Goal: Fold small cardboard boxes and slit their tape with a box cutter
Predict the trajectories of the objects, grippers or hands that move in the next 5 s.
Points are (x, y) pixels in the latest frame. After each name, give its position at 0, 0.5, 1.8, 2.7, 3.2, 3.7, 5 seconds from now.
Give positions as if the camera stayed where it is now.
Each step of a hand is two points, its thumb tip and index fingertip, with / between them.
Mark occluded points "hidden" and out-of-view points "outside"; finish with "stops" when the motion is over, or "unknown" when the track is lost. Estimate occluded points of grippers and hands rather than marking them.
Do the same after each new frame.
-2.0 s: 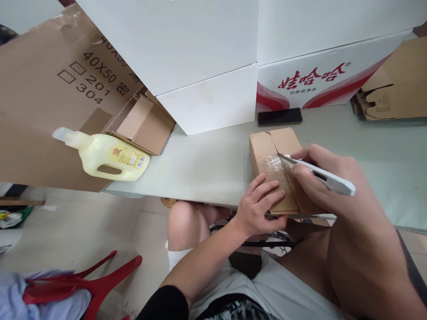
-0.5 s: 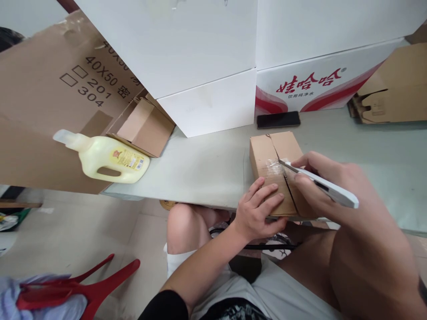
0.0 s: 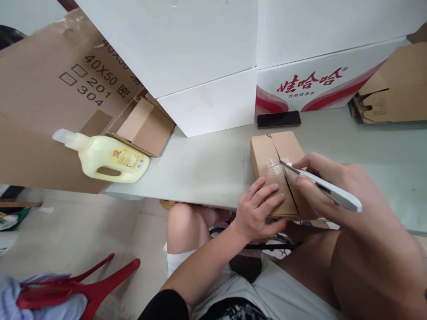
white box cutter: (324, 187) (328, 188) (347, 189) (338, 177) stops
left hand: (289, 221)/(285, 197) (288, 221)/(285, 197) (289, 219)/(285, 196) (288, 214)/(270, 187) (275, 209)/(272, 195) (275, 208)/(271, 198) (281, 208)/(275, 201)
right hand: (295, 178)/(295, 178) (298, 178)/(296, 178) (312, 178)/(303, 181) (295, 160)/(293, 158) (296, 160)/(291, 156) (303, 157)/(293, 153) (296, 163)/(295, 167)

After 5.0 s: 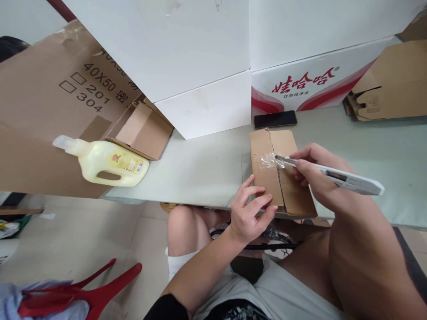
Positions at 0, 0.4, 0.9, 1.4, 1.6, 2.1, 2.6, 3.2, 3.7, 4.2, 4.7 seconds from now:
white box cutter: (334, 175) (332, 178) (333, 178) (339, 177) (337, 178) (343, 177) (364, 166) (324, 173) (326, 183) (360, 159) (308, 159)
small taped cardboard box: (280, 172) (281, 173) (279, 172) (280, 173) (280, 174) (279, 175) (273, 175) (274, 176) (274, 177) (273, 176) (253, 171)
left hand: (277, 207)/(272, 199) (278, 207)/(272, 199) (276, 206)/(270, 198) (276, 207)/(271, 200) (275, 207)/(269, 200) (269, 208)/(265, 200) (242, 199)/(242, 191) (245, 200)/(246, 195) (243, 199)/(244, 194) (235, 191)/(236, 185) (217, 176)/(218, 180)
right hand: (291, 162)/(290, 165) (294, 165)/(289, 168) (292, 166)/(289, 170) (294, 169)/(290, 167) (292, 171)/(288, 171) (298, 171)/(293, 174) (319, 148)/(323, 139) (285, 158)/(289, 153) (286, 172)/(284, 169) (324, 139)/(330, 137) (306, 159)/(307, 147)

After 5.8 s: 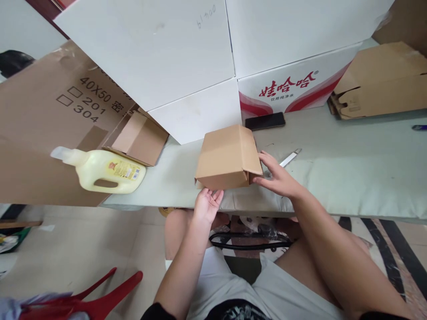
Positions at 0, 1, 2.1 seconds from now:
small taped cardboard box: (228, 158) (232, 160) (220, 172)
right hand: (250, 179)/(248, 155) (249, 182)/(245, 174) (258, 167)/(260, 151)

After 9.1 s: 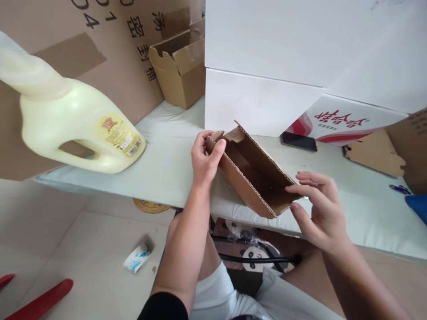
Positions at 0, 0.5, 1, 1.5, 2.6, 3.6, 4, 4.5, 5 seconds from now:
white box cutter: hidden (317, 187) (317, 187) (317, 187) hidden (312, 191) (345, 189) (387, 200) (372, 214)
small taped cardboard box: (252, 173) (260, 168) (255, 174) (260, 173) (280, 177) (271, 181) stops
left hand: (223, 137)/(217, 137) (225, 137)/(223, 140) (231, 147)/(239, 134) (229, 151)/(237, 143) (250, 163)/(247, 189) (266, 181)/(271, 171) stops
right hand: (290, 202)/(284, 193) (278, 181)/(280, 163) (282, 198)/(276, 180) (270, 204)/(280, 182) (314, 166)/(312, 147) (315, 195)/(309, 184) (330, 188)/(334, 191) (368, 198)/(385, 198) (347, 196)/(352, 205)

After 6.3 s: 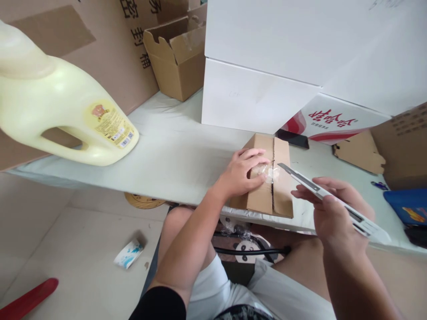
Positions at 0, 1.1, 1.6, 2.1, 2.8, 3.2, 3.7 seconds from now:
white box cutter: (336, 204) (315, 207) (309, 204) (307, 203) (312, 208) (312, 207) (315, 209)
left hand: (265, 176)/(270, 165) (266, 172)/(270, 166) (263, 170)/(270, 167) (263, 170)/(270, 167) (262, 170)/(269, 167) (262, 170)/(269, 166) (273, 170)/(268, 170)
right hand: (320, 193)/(309, 184) (281, 180)/(283, 177) (280, 179)/(281, 178) (277, 176)/(280, 178) (281, 183)/(281, 182) stops

